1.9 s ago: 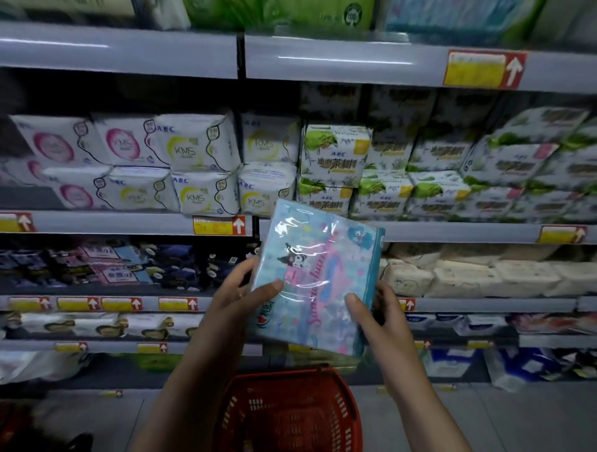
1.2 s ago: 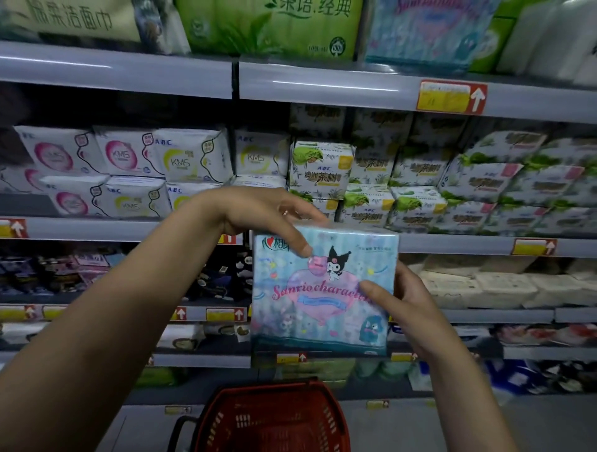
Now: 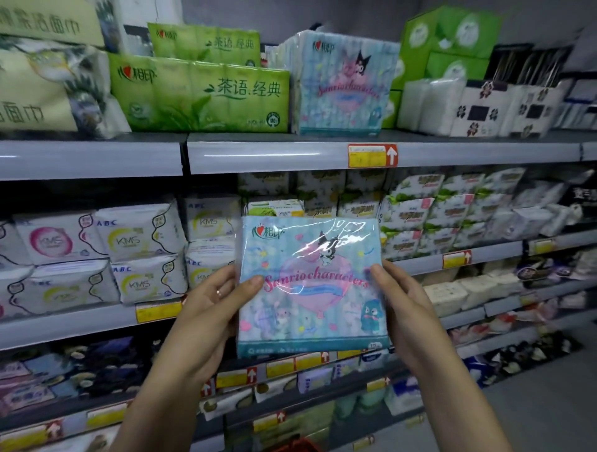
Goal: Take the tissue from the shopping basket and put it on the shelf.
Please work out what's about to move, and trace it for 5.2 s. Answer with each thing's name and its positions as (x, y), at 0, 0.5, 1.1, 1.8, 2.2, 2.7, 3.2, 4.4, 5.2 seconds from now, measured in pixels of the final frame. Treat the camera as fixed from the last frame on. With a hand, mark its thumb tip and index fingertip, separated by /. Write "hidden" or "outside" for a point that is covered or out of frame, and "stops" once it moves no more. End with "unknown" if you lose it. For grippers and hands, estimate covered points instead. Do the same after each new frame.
blue Sanrio tissue pack: (312, 286) (401, 231) (397, 168) (363, 83) (360, 85) (353, 91) (351, 93) (361, 87) (365, 84)
left hand: (266, 292)/(268, 265) (382, 232)/(352, 216) (396, 165)/(361, 160) (328, 83)/(331, 65) (342, 79)/(326, 70) (328, 88)/(308, 77) (330, 92)/(312, 95) (342, 91)/(300, 65) (342, 180)/(309, 161)
right hand: (375, 281)/(360, 259) (460, 234)/(420, 223) (436, 168)/(415, 164) (407, 79)/(389, 67) (393, 85)/(382, 73) (393, 85)/(383, 78) (385, 89)/(379, 84) (409, 87)/(410, 72) (453, 160)/(440, 147)

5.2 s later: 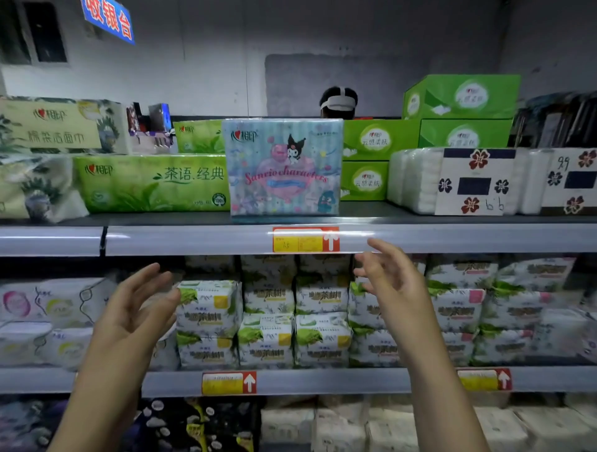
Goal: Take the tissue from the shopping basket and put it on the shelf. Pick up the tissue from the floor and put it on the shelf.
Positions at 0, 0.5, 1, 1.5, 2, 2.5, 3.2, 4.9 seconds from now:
left hand: (176, 282)/(163, 255) (220, 367)/(201, 317) (225, 405)/(204, 344) (168, 401)/(173, 346) outside/(6, 372) outside outside outside
right hand: (366, 257)/(363, 237) (425, 324)/(414, 295) (388, 337)/(382, 316) (358, 342)/(351, 327) (196, 355)/(190, 345) outside outside outside

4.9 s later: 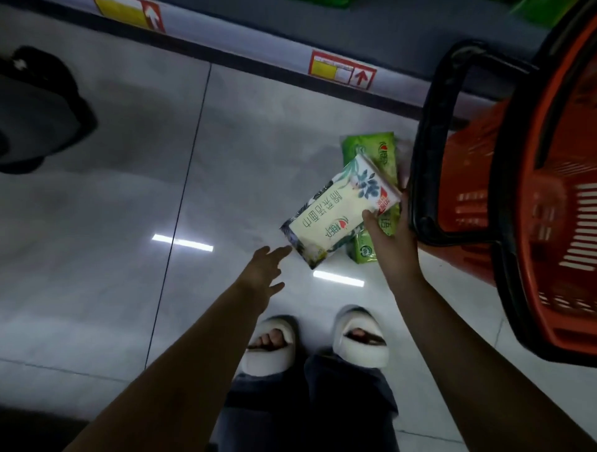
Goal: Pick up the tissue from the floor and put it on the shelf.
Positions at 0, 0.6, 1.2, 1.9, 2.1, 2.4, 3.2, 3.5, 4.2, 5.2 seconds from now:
pale yellow leaf-print tissue pack: (340, 211) (331, 210) (317, 219) hidden hidden hidden hidden hidden hidden hidden
left hand: (290, 248)/(275, 247) (298, 229)/(296, 227) (262, 206)/(257, 212) unknown
right hand: (359, 208)/(388, 193) (362, 198)/(380, 186) (363, 217)/(370, 220) unknown

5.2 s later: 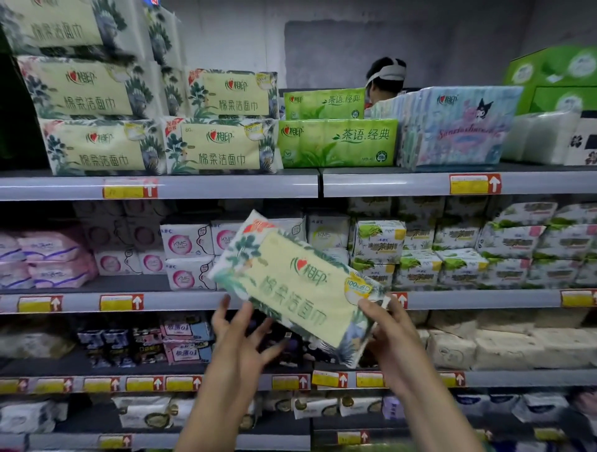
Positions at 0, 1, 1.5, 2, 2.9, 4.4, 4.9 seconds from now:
pale yellow leaf-print tissue pack: (298, 287) (356, 289) (304, 287) (202, 218) (211, 117) (216, 89) (215, 89)
left hand: (256, 310)/(241, 283) (277, 311)/(272, 290) (222, 314)/(208, 288) (129, 221)/(144, 212) (155, 117)/(172, 117) (169, 100)/(154, 90) (164, 104)/(154, 94)
right hand: (361, 312)/(364, 285) (451, 281)/(429, 256) (390, 276)/(378, 249) (266, 217)/(288, 202) (255, 112)/(284, 98) (259, 95)/(264, 77) (257, 96)/(265, 77)

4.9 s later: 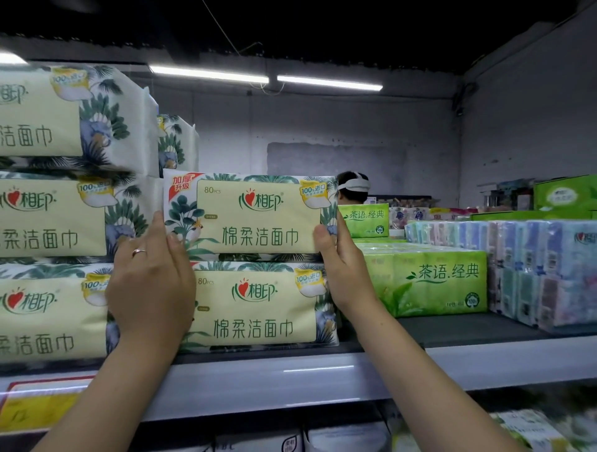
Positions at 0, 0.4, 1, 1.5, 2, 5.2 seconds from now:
left hand: (166, 237)/(151, 221) (165, 238)/(156, 226) (154, 248)/(158, 244) (176, 260)/(135, 223) (172, 342)/(134, 293) outside
right hand: (316, 226)/(319, 200) (318, 226)/(322, 203) (315, 227)/(323, 214) (354, 253)/(367, 229) (430, 332)/(430, 285) outside

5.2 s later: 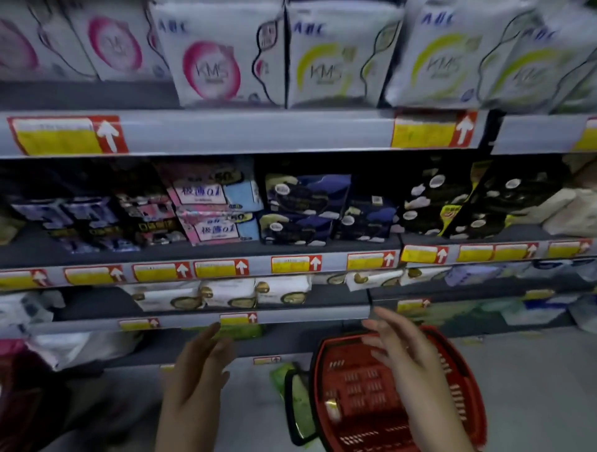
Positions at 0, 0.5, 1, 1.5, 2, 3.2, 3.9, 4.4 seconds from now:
green tissue pack: (298, 404) (298, 404) (298, 404) (298, 404) (298, 404) (287, 403) (277, 382) (283, 393)
red shopping basket: (392, 396) (392, 396) (386, 390) (420, 387) (437, 390) stops
left hand: (223, 335)/(226, 318) (244, 379)/(244, 368) (293, 410)/(284, 400) (315, 408)/(317, 401) (290, 405)/(286, 401) (273, 420)/(262, 413) (237, 386)/(234, 380) (207, 393)/(213, 373)
right hand: (377, 321)/(367, 311) (299, 366)/(295, 355) (307, 414)/(324, 392) (330, 435)/(334, 415) (310, 441)/(325, 416) (295, 445)/(310, 414) (309, 435)/(319, 375) outside/(349, 360)

